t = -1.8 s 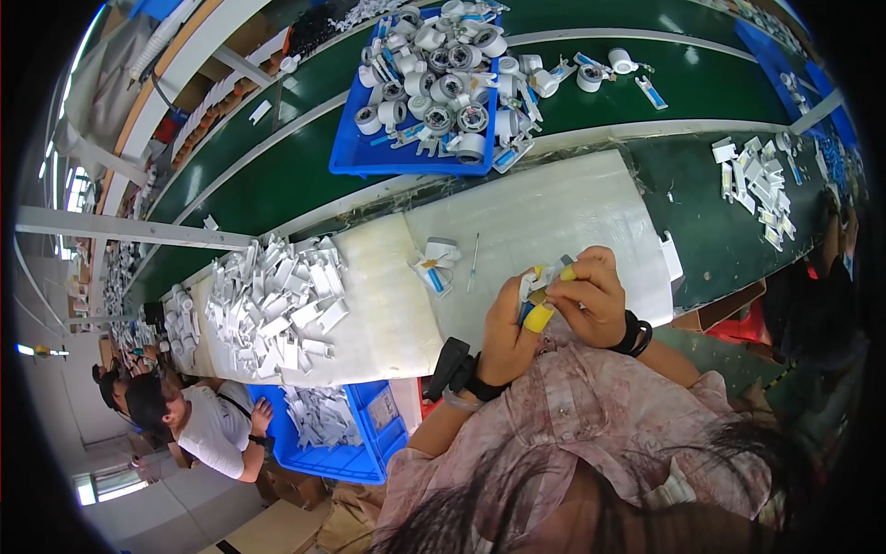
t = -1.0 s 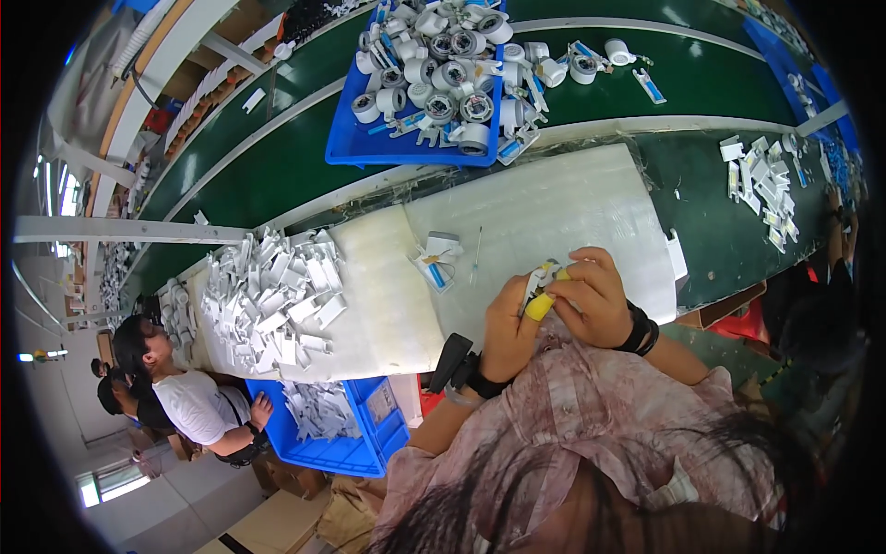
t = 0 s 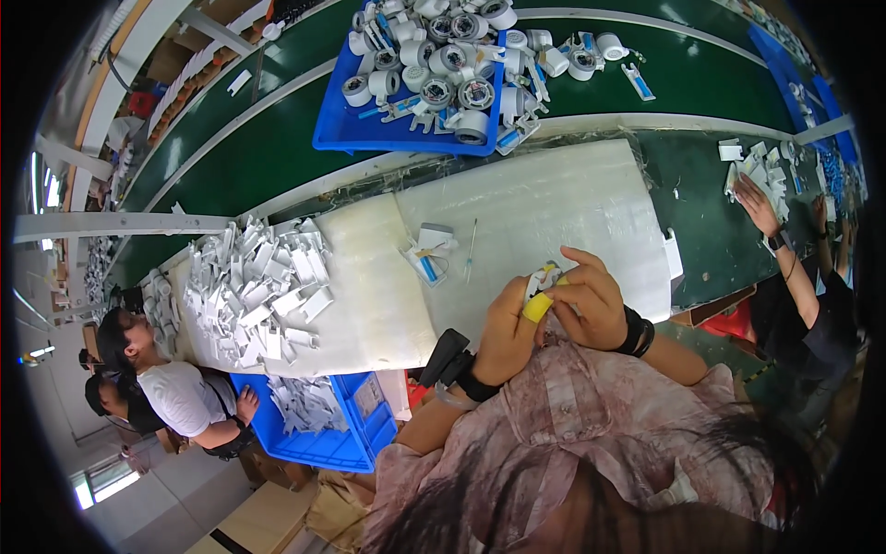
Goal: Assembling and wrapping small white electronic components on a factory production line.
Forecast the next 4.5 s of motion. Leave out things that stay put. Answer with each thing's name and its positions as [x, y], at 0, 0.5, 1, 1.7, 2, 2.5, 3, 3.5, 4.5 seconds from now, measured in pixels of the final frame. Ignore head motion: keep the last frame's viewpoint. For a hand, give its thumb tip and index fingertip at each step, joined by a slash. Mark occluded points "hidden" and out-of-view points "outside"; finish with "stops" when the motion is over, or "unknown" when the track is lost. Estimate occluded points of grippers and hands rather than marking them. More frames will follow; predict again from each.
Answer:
white round lamp head with blue battery handle: [543, 283] [432, 241] [288, 171] [267, 165] stops
white round lamp head with blue battery handle: [515, 134] [515, 134] [513, 137] [540, 267] [544, 269] [538, 278] [521, 282] [536, 283] [541, 283]
left hand: [542, 297]/[548, 279] [408, 251]/[412, 230] [277, 182]/[269, 182] [536, 270]/[522, 233] [551, 293]/[534, 260] [549, 295]/[535, 266] [511, 271]/[523, 248] [523, 293]/[536, 258] [535, 300]/[543, 264]
right hand: [554, 295]/[554, 292] [548, 205]/[541, 189] [525, 144]/[518, 135] [560, 255]/[558, 252] [571, 299]/[572, 291] [575, 324]/[568, 316] [559, 280]/[563, 267] [553, 297]/[561, 288] [553, 295]/[558, 284]

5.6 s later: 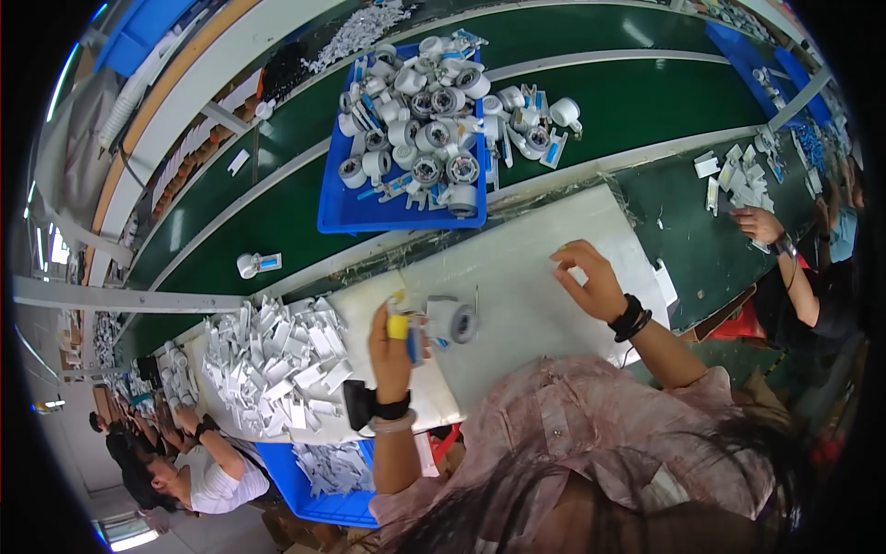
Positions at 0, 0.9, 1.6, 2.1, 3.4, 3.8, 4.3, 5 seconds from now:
white round lamp head with blue battery handle: [432, 327] [231, 283] stops
white round lamp head with blue battery handle: [562, 122] [566, 154] [521, 345] [513, 357] [545, 369] [540, 365] [533, 348] [290, 268]
left hand: [399, 316]/[399, 294] [422, 306]/[421, 282] [536, 333]/[535, 311] [511, 340]/[515, 314] [539, 369]/[539, 334] [537, 365]/[535, 330] [516, 351]/[521, 336] [275, 279]/[268, 274]
right hand: [557, 278]/[555, 262] [587, 158]/[589, 156] [567, 352]/[563, 348] [550, 323]/[554, 316] [552, 357]/[554, 351] [553, 356]/[554, 351] [531, 354]/[532, 350] [524, 165]/[537, 135]

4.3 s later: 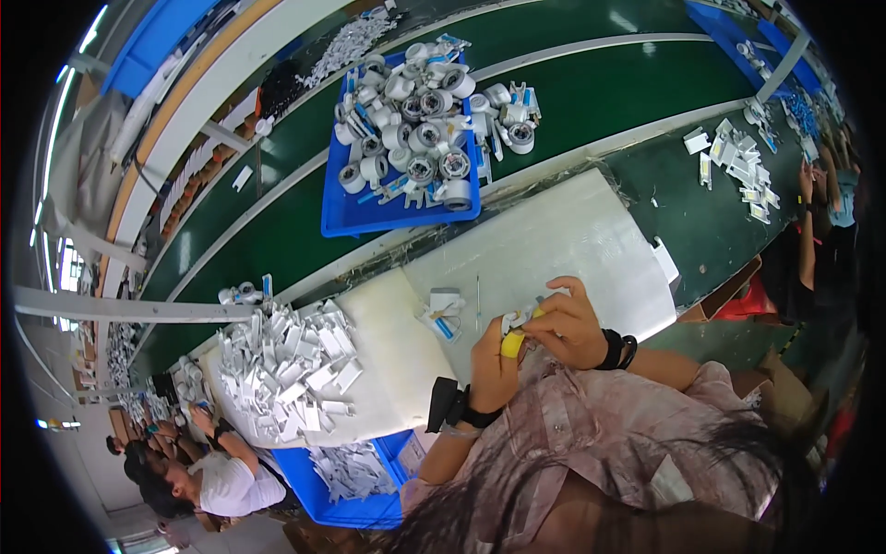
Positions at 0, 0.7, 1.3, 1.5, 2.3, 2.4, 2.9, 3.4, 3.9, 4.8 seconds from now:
white round lamp head with blue battery handle: [523, 319] [297, 274] [288, 259] stops
white round lamp head with blue battery handle: [519, 136] [519, 139] [559, 243] [578, 275] [545, 295] [540, 299] [536, 316] [549, 315] stops
left hand: [514, 332]/[518, 317] [283, 286]/[276, 282] [506, 277]/[510, 254] [548, 261]/[559, 239] [539, 293]/[536, 280] [538, 299]/[533, 287] [536, 308]/[540, 291] [548, 335]/[548, 303] [549, 337]/[548, 304] [548, 325]/[546, 304]
right hand: [529, 334]/[530, 329] [514, 158]/[524, 128] [566, 282]/[562, 243] [581, 307]/[577, 273] [551, 304]/[550, 296] [555, 299]/[552, 292] [568, 316]/[566, 308] [564, 326]/[567, 318] stops

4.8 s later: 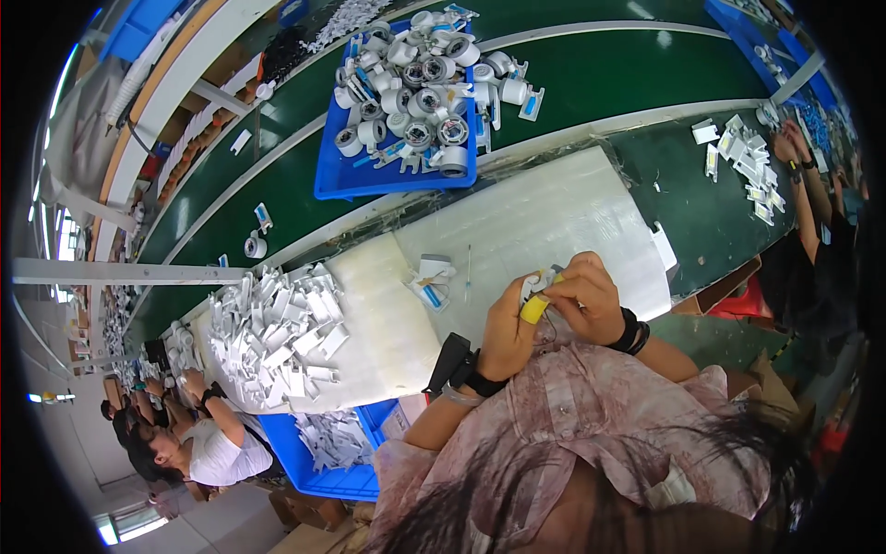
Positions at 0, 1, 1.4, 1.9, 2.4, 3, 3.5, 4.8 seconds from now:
white round lamp head with blue battery handle: [537, 287] [372, 244] [360, 242] [464, 236] [495, 266] [499, 279] stops
left hand: [537, 297]/[537, 276] [339, 248]/[381, 235] [351, 242]/[368, 235] [445, 267]/[451, 259] [466, 292]/[464, 281] [474, 306]/[470, 292] stops
right hand: [550, 299]/[550, 291] [558, 204]/[556, 202] [529, 223]/[523, 212] [497, 275]/[483, 222] [516, 284]/[506, 230] [518, 294]/[509, 243] unknown

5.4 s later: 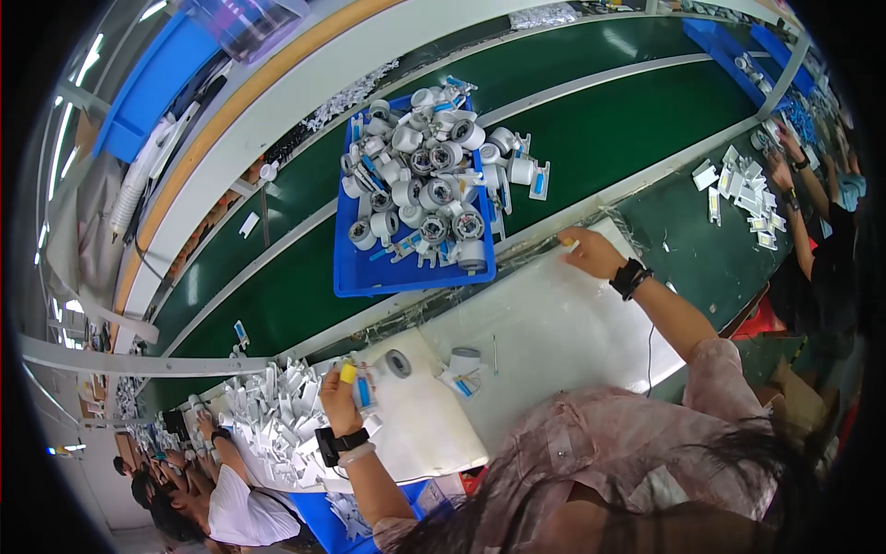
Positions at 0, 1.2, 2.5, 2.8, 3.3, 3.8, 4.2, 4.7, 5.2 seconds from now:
white round lamp head with blue battery handle: [377, 378] [304, 396] stops
white round lamp head with blue battery handle: [527, 173] [554, 334] [554, 385] [544, 385] [547, 393] stops
left hand: [349, 368]/[352, 361] [559, 350]/[543, 317] [549, 382]/[553, 372] [551, 400]/[549, 372] [552, 414]/[547, 381] [555, 417]/[556, 384] [557, 419]/[557, 384] [560, 412]/[560, 386] [552, 404]/[554, 384]
right hand: [563, 261]/[561, 242] [576, 312]/[562, 314] [577, 376]/[583, 369] [575, 401]/[578, 393] [573, 406]/[575, 399] [575, 406]/[579, 404] [575, 404]/[578, 402] [571, 402]/[571, 396] [566, 400]/[566, 396]

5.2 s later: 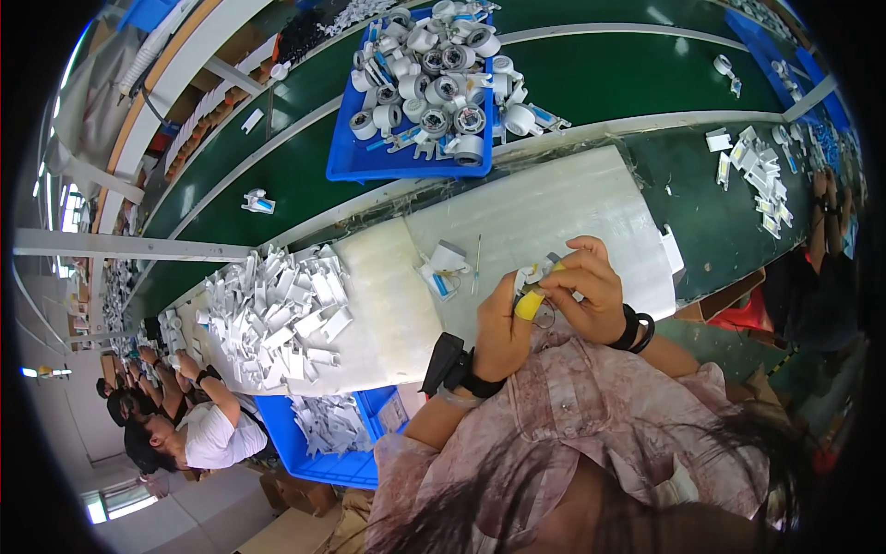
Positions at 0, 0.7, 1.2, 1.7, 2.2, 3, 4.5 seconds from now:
white round lamp head with blue battery handle: [534, 280] [534, 275] [536, 286] [528, 283] [338, 228] [313, 190] [313, 190]
white round lamp head with blue battery handle: [526, 119] [526, 119] [526, 119] [526, 119] [526, 119] [536, 210] [538, 282]
left hand: [531, 294]/[535, 274] [534, 289]/[540, 271] [536, 297]/[541, 280] [527, 293]/[532, 279] [322, 220]/[332, 215] [535, 262]/[515, 222] [528, 277]/[543, 251]
right hand: [546, 292]/[547, 284] [543, 295]/[542, 285] [552, 296]/[550, 293] [539, 294]/[538, 288] [574, 155]/[564, 133] [562, 210]/[553, 205] [571, 274]/[580, 268]

